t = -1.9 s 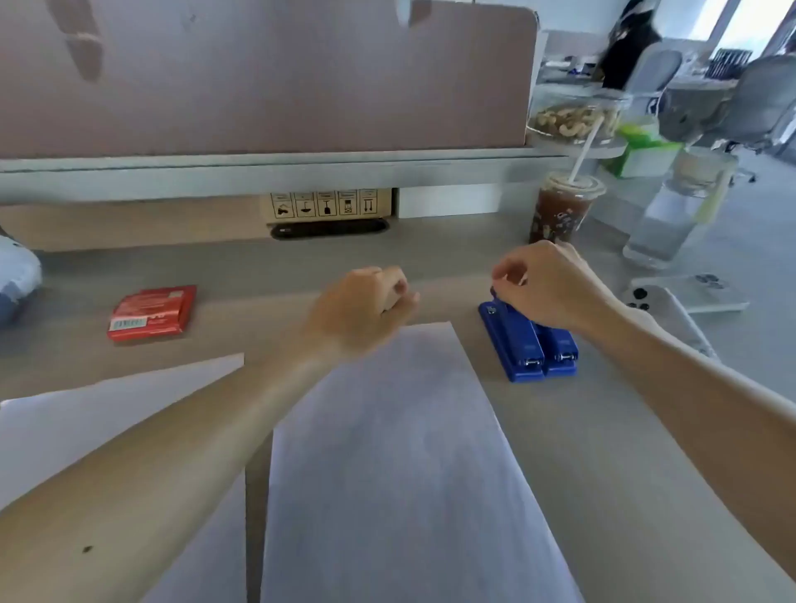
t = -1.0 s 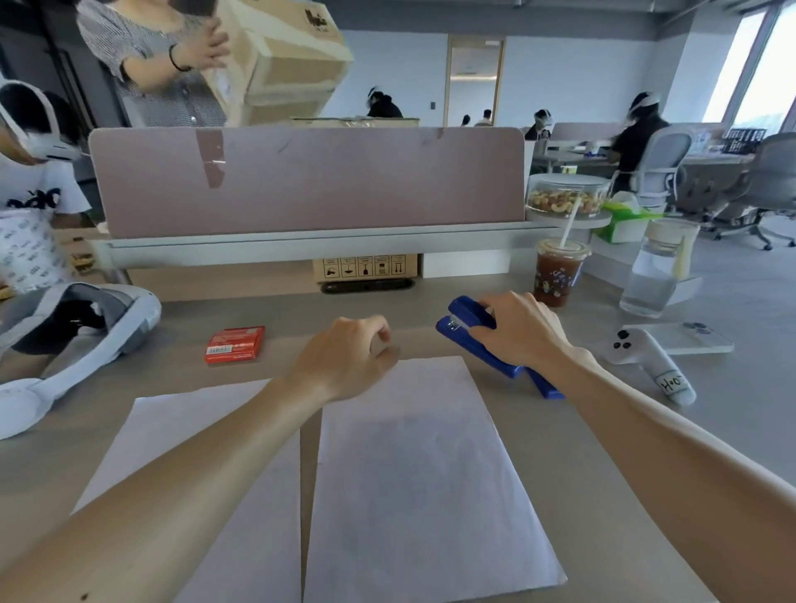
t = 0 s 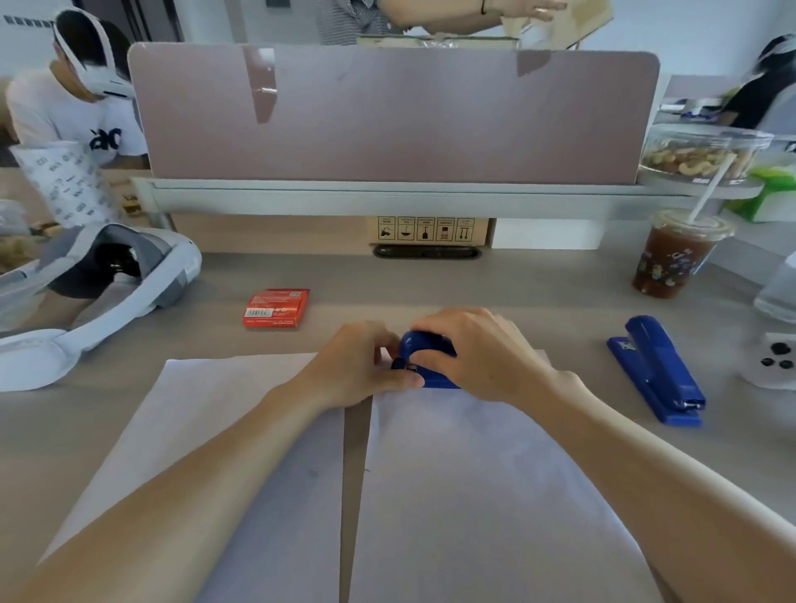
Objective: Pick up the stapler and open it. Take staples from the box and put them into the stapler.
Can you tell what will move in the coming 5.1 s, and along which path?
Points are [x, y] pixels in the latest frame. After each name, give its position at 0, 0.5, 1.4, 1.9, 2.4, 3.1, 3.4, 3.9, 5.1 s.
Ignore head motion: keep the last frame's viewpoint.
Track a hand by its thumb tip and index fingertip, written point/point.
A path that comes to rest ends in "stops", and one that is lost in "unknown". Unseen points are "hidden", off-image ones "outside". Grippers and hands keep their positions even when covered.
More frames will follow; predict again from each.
blue stapler: [433, 361] [455, 366] [468, 367] [461, 367] [451, 371] stops
red staple box: [276, 308] [276, 308] [276, 308] [276, 308] [287, 304] [322, 284] [401, 273] [437, 298] [431, 296]
left hand: [421, 375]/[410, 359] [427, 375]/[413, 364] [428, 379]/[419, 366] [426, 366]/[415, 338] [310, 298]/[264, 279] [337, 303]/[302, 262] [427, 297]/[382, 252] [460, 352]/[454, 269] [463, 350]/[447, 267]
right hand: [416, 348]/[416, 349] [469, 305]/[462, 286] [563, 371]/[561, 366] [499, 332]/[492, 332] [358, 309]/[355, 319] [370, 299]/[366, 312] [428, 286]/[416, 293] [460, 301]/[441, 305] [466, 303]/[439, 297]

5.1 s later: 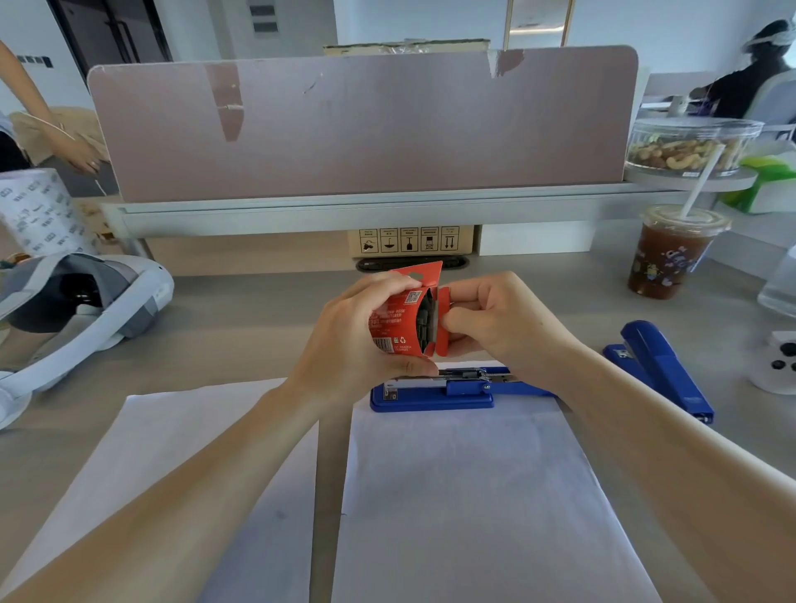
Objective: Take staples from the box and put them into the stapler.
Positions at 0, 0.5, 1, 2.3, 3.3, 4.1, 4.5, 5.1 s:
red staple box: [408, 313] [398, 309] [394, 307] [401, 319] [388, 315] [372, 309] [365, 314] [365, 314]
silver strip of staples: hidden hidden hidden hidden [428, 292] [431, 324] [418, 345] [411, 370]
left hand: [441, 372]/[421, 281] [441, 363]/[415, 279] [437, 360]/[408, 277] [438, 372]/[417, 291] [421, 356]/[403, 289] [388, 329]/[371, 299] [388, 333]/[386, 341] [396, 386]/[397, 373]
right hand: [443, 319]/[413, 315] [419, 324]/[417, 311] [421, 319]/[417, 306] [422, 315]/[418, 312] [445, 298]/[441, 290] [442, 332]/[442, 324] [430, 349]/[427, 343] [429, 372]/[419, 371]

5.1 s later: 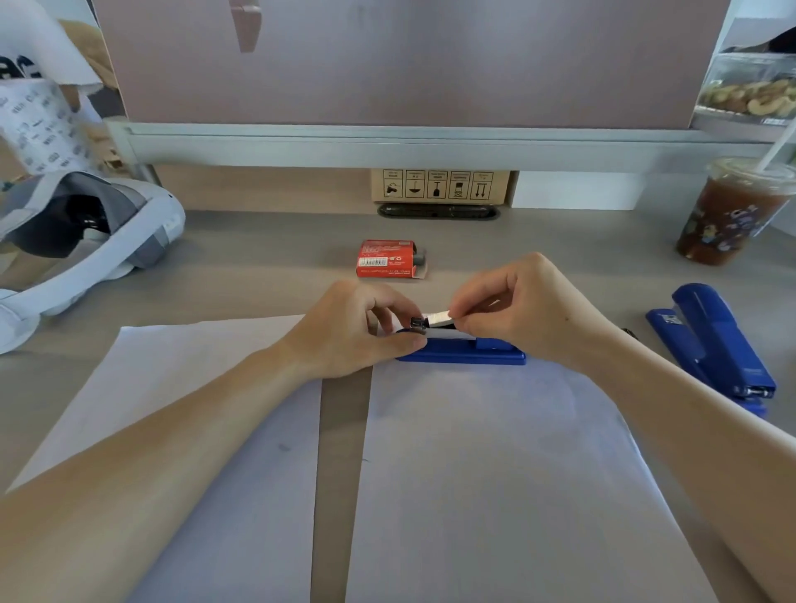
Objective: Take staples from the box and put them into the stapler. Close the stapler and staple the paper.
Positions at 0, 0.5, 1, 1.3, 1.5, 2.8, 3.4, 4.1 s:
blue stapler: [460, 347] [460, 348] [456, 348] [459, 346] [458, 347] [473, 343] [464, 341] [443, 341]
left hand: [422, 335]/[423, 322] [426, 333]/[426, 319] [425, 335]/[426, 321] [424, 337]/[423, 322] [426, 336]/[424, 323] [429, 354]/[423, 337] [428, 354]/[420, 342] [415, 358]/[412, 331]
right hand: [459, 323]/[450, 321] [460, 324]/[453, 321] [453, 335]/[445, 332] [462, 335]/[449, 336] [460, 336]/[439, 334] [617, 341]/[609, 328] [450, 270]/[455, 263] [417, 304]/[407, 321]

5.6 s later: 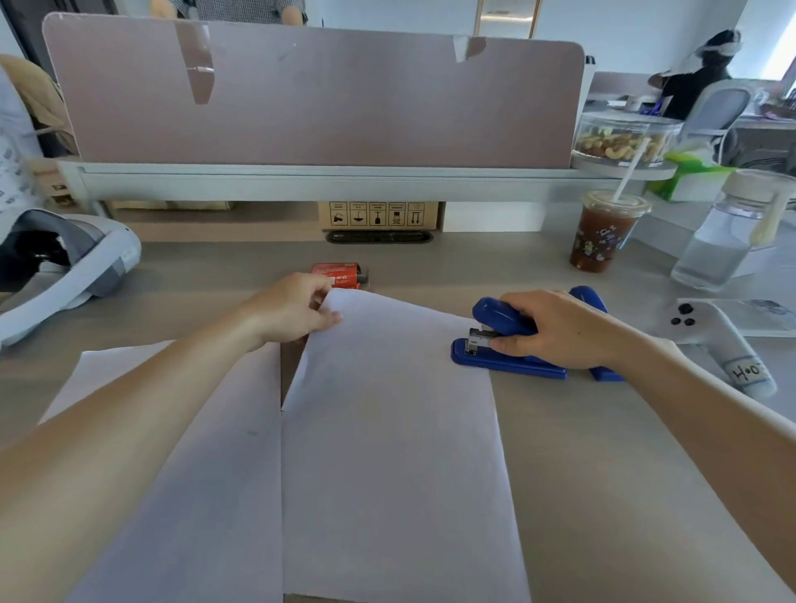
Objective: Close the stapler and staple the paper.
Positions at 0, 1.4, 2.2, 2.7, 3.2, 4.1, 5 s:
blue stapler: [510, 341] [521, 343] [530, 346] [527, 345] [521, 350] [517, 352] [522, 343]
white sheet of paper: [398, 429] [413, 415] [410, 427] [419, 426] [418, 426] [416, 427] [413, 430]
left hand: [342, 317]/[322, 316] [435, 327]/[419, 295] [432, 382]/[416, 322] [437, 378]/[423, 320] [434, 376]/[419, 320] [433, 376]/[417, 320] [440, 349]/[405, 299]
right hand: [490, 341]/[520, 335] [488, 298]/[503, 315] [498, 297]/[528, 321] [492, 302]/[503, 327] [478, 309]/[481, 326] [482, 316]/[481, 332] [502, 292]/[490, 310]

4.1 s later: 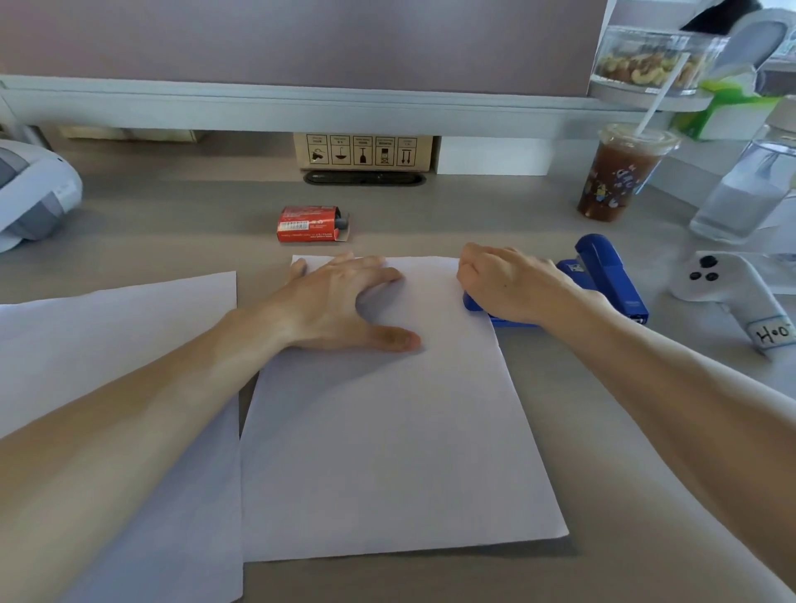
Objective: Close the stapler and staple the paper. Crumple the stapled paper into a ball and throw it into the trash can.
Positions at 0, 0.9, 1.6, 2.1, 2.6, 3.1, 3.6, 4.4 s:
white sheet of paper: [392, 392] [387, 393] [404, 382] [443, 396] [449, 368] [462, 359] [448, 376] [421, 297]
left hand: [415, 335]/[401, 270] [425, 304]/[388, 247] [341, 251]/[356, 237] [380, 257]/[387, 218] [382, 265]/[394, 267] [379, 248]/[385, 253] [360, 183]/[338, 137] [247, 162]/[360, 230]
right hand: [475, 266]/[473, 285] [499, 238]/[484, 260] [440, 255]/[430, 255] [451, 249]/[464, 268] [478, 225]/[467, 229] [471, 225]/[473, 230] [443, 249]/[436, 248] [511, 222]/[494, 211]

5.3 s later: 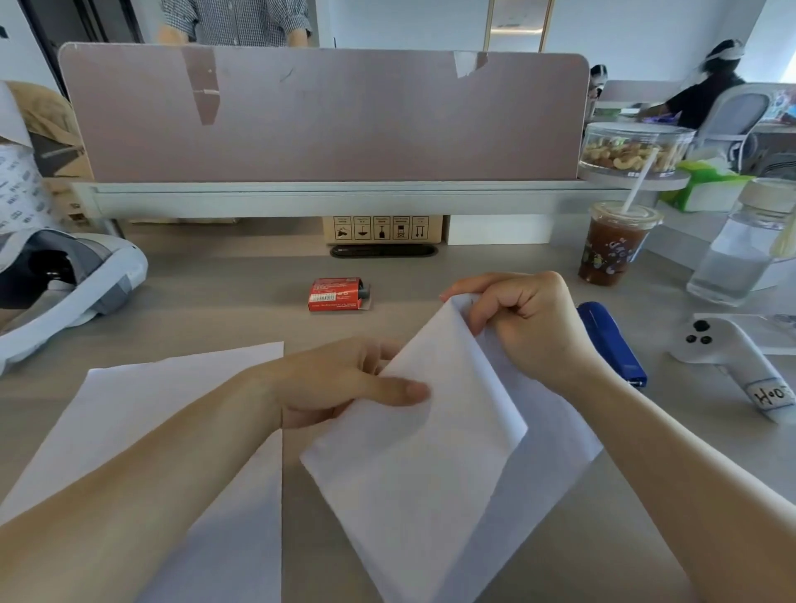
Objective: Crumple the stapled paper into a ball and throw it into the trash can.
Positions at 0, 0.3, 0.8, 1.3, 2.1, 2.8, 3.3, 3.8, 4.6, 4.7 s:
white sheet of paper: [448, 441] [437, 382] [427, 380] [456, 311] [732, 358] outside outside outside stops
left hand: [426, 399]/[440, 386] [395, 356]/[413, 330] [335, 334]/[383, 344] [493, 279]/[484, 244] outside outside outside outside outside outside
right hand: [491, 319]/[470, 337] [517, 266]/[470, 275] [455, 357]/[422, 331] [520, 287]/[483, 279] outside outside outside outside outside outside

